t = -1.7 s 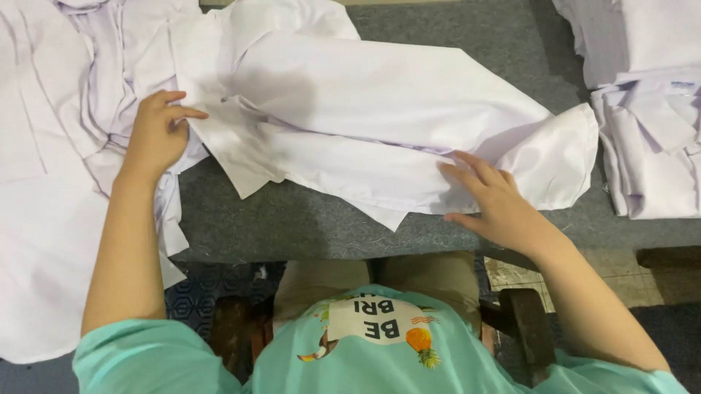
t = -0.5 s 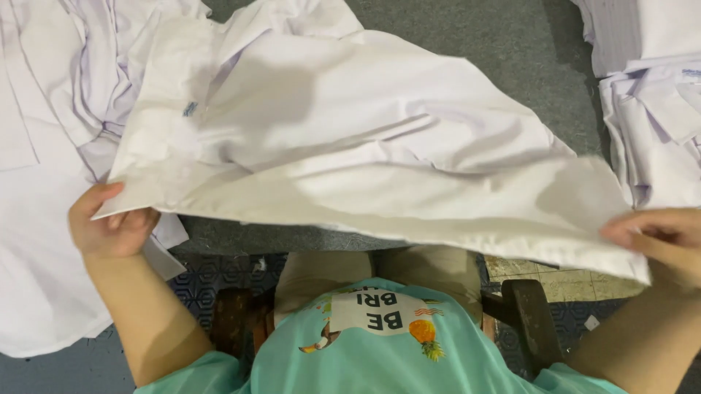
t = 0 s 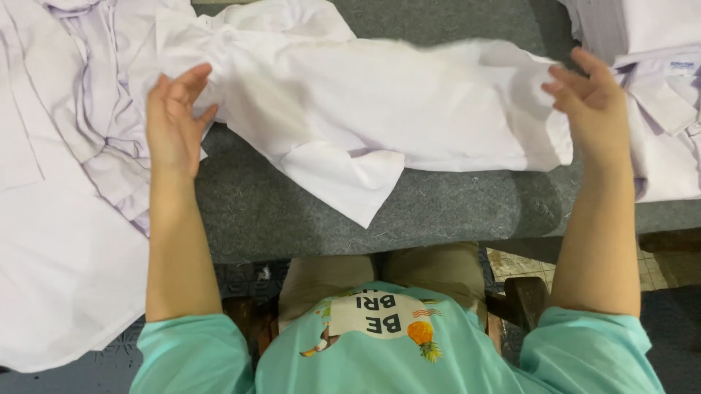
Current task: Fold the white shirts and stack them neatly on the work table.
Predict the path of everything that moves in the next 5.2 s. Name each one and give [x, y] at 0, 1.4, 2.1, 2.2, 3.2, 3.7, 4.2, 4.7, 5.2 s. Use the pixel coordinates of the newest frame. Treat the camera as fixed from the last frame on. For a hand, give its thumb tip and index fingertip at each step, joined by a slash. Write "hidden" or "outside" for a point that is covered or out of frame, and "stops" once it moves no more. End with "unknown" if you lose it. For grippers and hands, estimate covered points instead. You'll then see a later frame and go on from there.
white short-sleeved shirt with badge: [367, 104] [354, 123] [341, 141] [339, 146] [333, 154] [342, 153] [348, 143] [341, 149] [334, 144]
left hand: [162, 80]/[206, 66] [217, 184]/[227, 183] [228, 230]/[217, 205] [215, 234]/[197, 199] [195, 257]/[194, 255] [213, 150]/[221, 127] [282, 23]/outside [252, 9]/[252, 5] [210, 1]/outside
right hand: [558, 88]/[576, 52] [561, 161]/[564, 170] [549, 166]/[542, 169] [555, 165]/[555, 173] [544, 203]/[544, 208] [547, 166]/[539, 176] [465, 73]/[461, 75] [386, 107]/[394, 119] [382, 66]/[373, 55]

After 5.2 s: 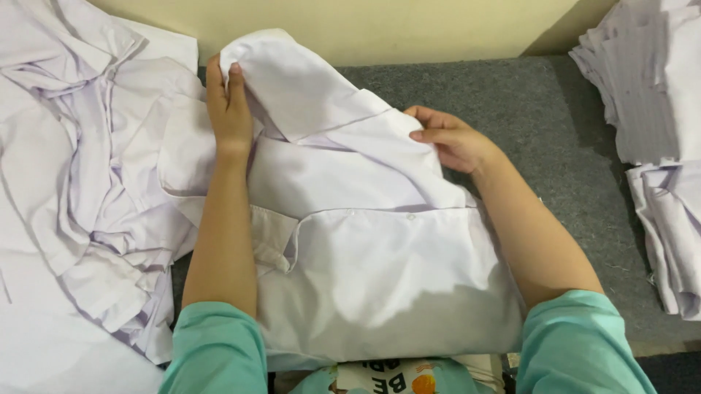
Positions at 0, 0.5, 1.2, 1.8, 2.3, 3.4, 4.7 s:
white short-sleeved shirt with badge: [356, 213] [368, 199] [371, 211] [369, 213] [365, 212] [361, 213] [380, 239]
left hand: [231, 66]/[230, 53] [262, 67]/[241, 49] [263, 112]/[256, 112] [276, 128]/[250, 115] [206, 126]/[154, 92] [79, 118]/[77, 131] [233, 130]/[227, 157]
right hand: [411, 139]/[402, 125] [481, 69]/[488, 74] [496, 85]/[471, 108] [483, 93]/[468, 97] [505, 92]/[499, 85] [556, 97]/[559, 84] [595, 119]/[569, 127]

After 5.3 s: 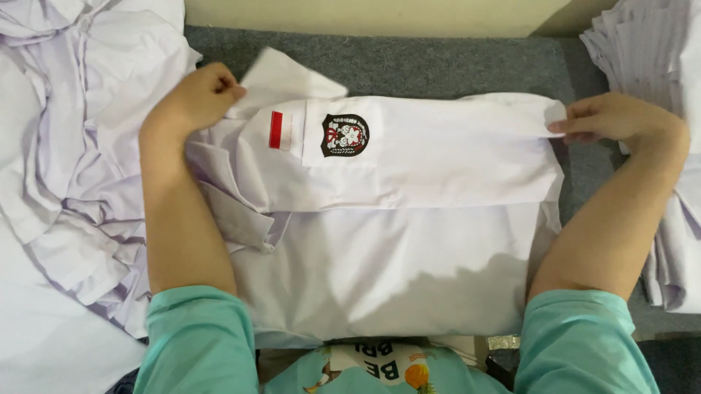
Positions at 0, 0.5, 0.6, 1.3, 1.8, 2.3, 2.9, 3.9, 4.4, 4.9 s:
white short-sleeved shirt with badge: [378, 206] [375, 208] [376, 207] [376, 187] [378, 187] [378, 184] [376, 184] stops
left hand: [240, 89]/[234, 96] [261, 102]/[231, 134] [263, 119]/[217, 121] [209, 22]/[209, 36] [225, 45]/[208, 76] [215, 73]/[203, 92] [212, 40]/[191, 21] [273, 169]/[242, 165] [278, 100]/[242, 127] [326, 117]/[281, 58]
right hand: [550, 127]/[561, 138] [537, 105]/[546, 110] [535, 106]/[544, 118] [547, 58]/[552, 62] [523, 90]/[523, 75] [524, 91]/[524, 70] [525, 97]/[526, 87] [524, 119]/[522, 117] [539, 68]/[537, 93] [529, 72]/[534, 76]

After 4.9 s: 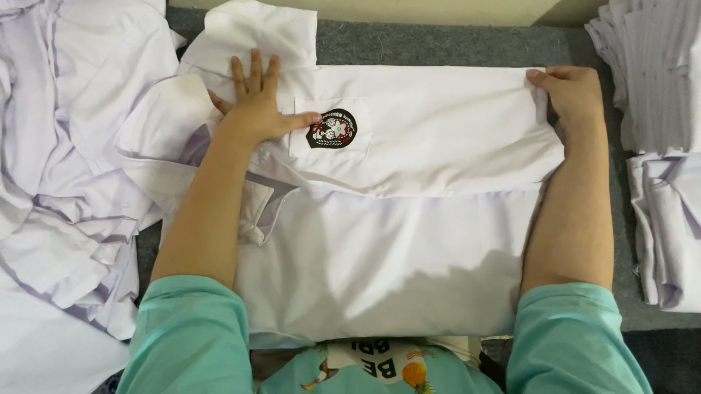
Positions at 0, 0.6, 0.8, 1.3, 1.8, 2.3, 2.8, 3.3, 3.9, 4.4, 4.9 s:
left hand: [321, 120]/[272, 56] [237, 56]/[191, 33] [234, 58]/[187, 29] [200, 68]/[216, 58] [218, 78]/[207, 42] [304, 81]/[270, 49] [298, 69]/[273, 39] [292, 63]/[270, 40] [344, 93]/[337, 63] [302, 76]/[286, 41] [301, 73]/[287, 37]
right hand: [531, 73]/[536, 77] [522, 76]/[529, 81] [519, 85]/[529, 83] [529, 80]/[534, 79] [529, 78]/[534, 77] [516, 25]/[517, 25] [316, 19]/[327, 19] [335, 4]/[342, 4] [333, 25]/[336, 9] [309, 33]/[325, 23] [320, 45]/[286, 40]

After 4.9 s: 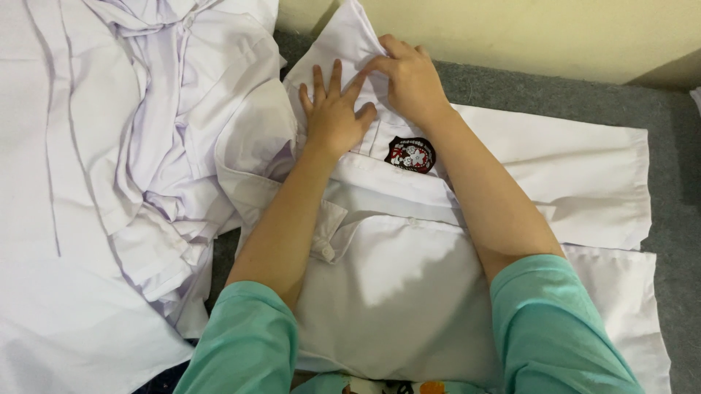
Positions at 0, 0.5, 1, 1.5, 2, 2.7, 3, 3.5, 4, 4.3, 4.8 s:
white short-sleeved shirt with badge: [427, 221] [425, 220] [430, 218] [434, 219] [430, 221] [423, 239] [419, 233] [421, 221] [421, 223] [422, 228] [419, 229]
left hand: [372, 105]/[364, 69] [371, 104]/[362, 70] [374, 105]/[364, 69] [376, 106]/[367, 72] [371, 108]/[363, 78] [421, 214]/[398, 198] [397, 234]/[360, 224] [397, 140]/[375, 97] [402, 144]/[375, 99] [447, 205]/[446, 148] [430, 251]/[445, 166]
right hand: [396, 81]/[364, 73] [403, 66]/[392, 23] [371, 66]/[372, 46] [391, 45]/[388, 50] [541, 80]/[567, 103] [517, 243]/[529, 223] [546, 225]/[557, 216] [581, 184]/[618, 206] [602, 192]/[615, 207] [593, 222]/[595, 201] [599, 197]/[613, 221]

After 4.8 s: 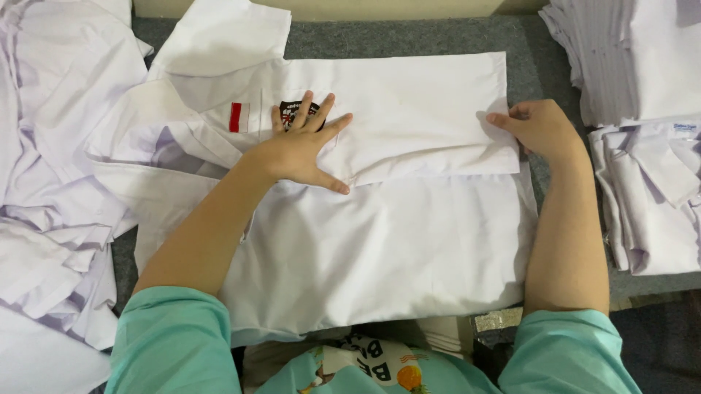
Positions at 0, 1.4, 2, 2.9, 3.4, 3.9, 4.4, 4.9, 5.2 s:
white short-sleeved shirt with badge: [342, 182] [312, 171] [307, 168] stops
left hand: [348, 195]/[349, 116] [156, 141]/[137, 147] [95, 123]/[92, 134] [87, 158]/[76, 177] [83, 137]/[74, 138] [105, 96]/[82, 55] [50, 124]/[67, 121] [42, 149]/[82, 128] [32, 148]/[75, 135]
right hand: [490, 115]/[507, 135] [466, 99]/[491, 117] [464, 101]/[489, 116] [463, 99]/[489, 116] [464, 100]/[494, 116] [463, 100]/[485, 116] [472, 98]/[482, 114] [482, 94]/[491, 115] [476, 111]/[483, 124]

